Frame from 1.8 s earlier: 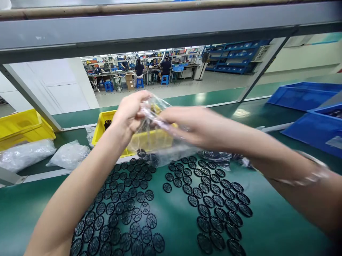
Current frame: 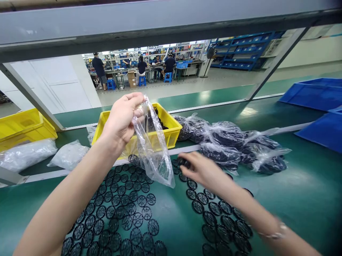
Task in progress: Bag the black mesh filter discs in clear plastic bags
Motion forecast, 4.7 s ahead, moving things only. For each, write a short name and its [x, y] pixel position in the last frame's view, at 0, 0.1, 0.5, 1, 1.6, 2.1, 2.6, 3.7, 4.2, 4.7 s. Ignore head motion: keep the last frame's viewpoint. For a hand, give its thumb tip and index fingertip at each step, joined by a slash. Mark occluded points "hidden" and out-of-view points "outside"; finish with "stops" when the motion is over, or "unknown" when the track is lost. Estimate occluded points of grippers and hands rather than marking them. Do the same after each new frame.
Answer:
clear plastic bag: [153, 146] [165, 146] [189, 156] [187, 159] [184, 163] [183, 162] [182, 165] [203, 180] [206, 166] [181, 164]
bunch of black mesh discs: [184, 163] [219, 141] hidden hidden hidden hidden hidden hidden hidden hidden
bunch of black mesh discs: hidden hidden hidden outside outside outside outside [277, 225] hidden hidden
left hand: [147, 99]/[141, 96] [160, 100]/[157, 97] [206, 111]/[208, 108] unknown
right hand: [182, 169]/[178, 159] [201, 150]/[191, 133] [182, 151]/[178, 153] outside/[259, 251] outside/[244, 241] outside/[226, 253] outside/[213, 244] [260, 217]/[250, 199] [310, 191]/[282, 177] [263, 231]/[262, 229]

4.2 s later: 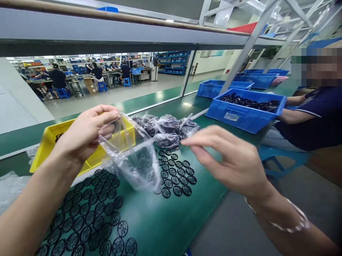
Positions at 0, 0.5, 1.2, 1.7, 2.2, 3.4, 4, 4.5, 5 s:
clear plastic bag: [133, 155] [115, 160] [113, 162] [112, 164] [112, 162] [141, 177] [126, 161] [121, 161] [116, 162]
bunch of black mesh discs: hidden [198, 187] [195, 184] [194, 178] [193, 175] hidden hidden hidden hidden
bunch of black mesh discs: hidden hidden hidden hidden hidden hidden [189, 163] [183, 163] [179, 156]
left hand: [124, 117]/[120, 114] [113, 116]/[112, 112] [112, 119]/[112, 114] [112, 120]/[111, 116] [112, 119]/[111, 115] [144, 119]/[137, 120] [123, 118]/[119, 118] unknown
right hand: [181, 151]/[171, 147] [194, 187]/[194, 186] [193, 183]/[189, 178] [191, 177]/[189, 173] [190, 173]/[190, 170] [124, 172]/[125, 172] [190, 165]/[189, 158] [181, 164]/[179, 161] [177, 157]/[175, 155]

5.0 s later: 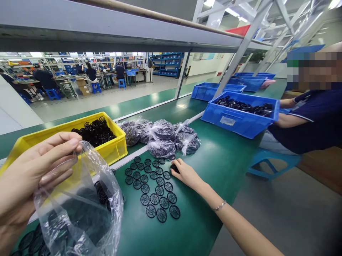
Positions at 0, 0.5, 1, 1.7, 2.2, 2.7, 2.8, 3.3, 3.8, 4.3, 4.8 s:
clear plastic bag: [83, 206] [86, 209] [85, 215] [83, 223] [92, 232] [122, 223] [117, 209] [109, 179] [103, 195] [99, 192] [94, 199]
bunch of black mesh discs: [175, 169] [176, 179] [180, 185] [184, 208] [181, 204] hidden hidden hidden hidden hidden hidden
bunch of black mesh discs: hidden hidden hidden hidden hidden hidden hidden [168, 208] [165, 220] [165, 199] [156, 211]
right hand: [172, 169]/[170, 166] [172, 182]/[169, 178] [177, 188]/[175, 186] [180, 210]/[175, 204] [177, 204]/[174, 201] [96, 206]/[95, 203] [113, 196]/[107, 186] [170, 212]/[166, 208] [165, 219]/[161, 215] [162, 202]/[157, 195] [157, 214]/[148, 209]

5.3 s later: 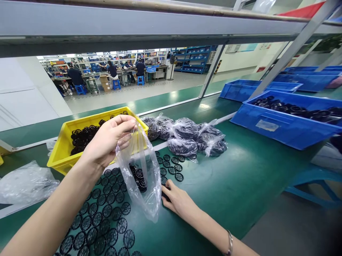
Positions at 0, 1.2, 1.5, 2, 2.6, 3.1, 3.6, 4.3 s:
clear plastic bag: [140, 171] [146, 178] [140, 174] [136, 173] [134, 173] [133, 173] [142, 174] [143, 167]
bunch of black mesh discs: hidden [185, 183] [181, 168] [176, 173] [168, 177] [158, 177] [193, 159] hidden
left hand: [140, 121]/[136, 123] [148, 121]/[143, 122] [142, 122]/[138, 123] [140, 121]/[136, 123] [138, 122]/[134, 123] [138, 122]/[133, 122] [142, 123]/[138, 124] [142, 121]/[137, 122]
right hand: [165, 197]/[160, 191] [181, 182]/[183, 182] [180, 169]/[178, 164] [175, 175]/[173, 172] [167, 179]/[163, 173] [160, 180]/[155, 174] [170, 160]/[169, 149] [184, 163]/[182, 161]

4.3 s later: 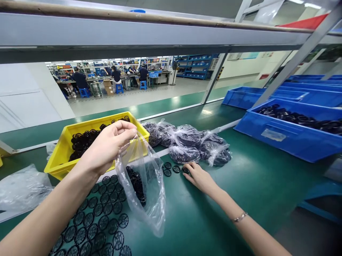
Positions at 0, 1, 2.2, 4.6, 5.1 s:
clear plastic bag: [142, 181] [130, 180] [131, 181] [125, 166] [146, 179]
bunch of black mesh discs: [186, 170] [177, 168] [163, 161] hidden [193, 146]
left hand: [142, 130]/[136, 131] [133, 128]/[129, 130] [131, 128]/[127, 129] [121, 120]/[118, 120] [146, 126]/[144, 126]
right hand: [186, 172]/[184, 170] [174, 171]/[170, 167] [162, 164]/[158, 160] unknown

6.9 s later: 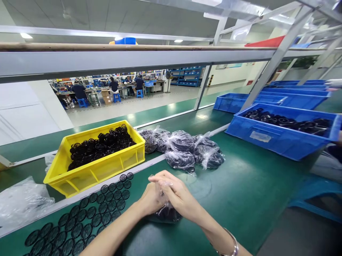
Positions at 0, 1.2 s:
left hand: [172, 194]/[174, 187] [173, 182]/[167, 187]
right hand: [160, 181]/[148, 181] [178, 175]/[168, 181]

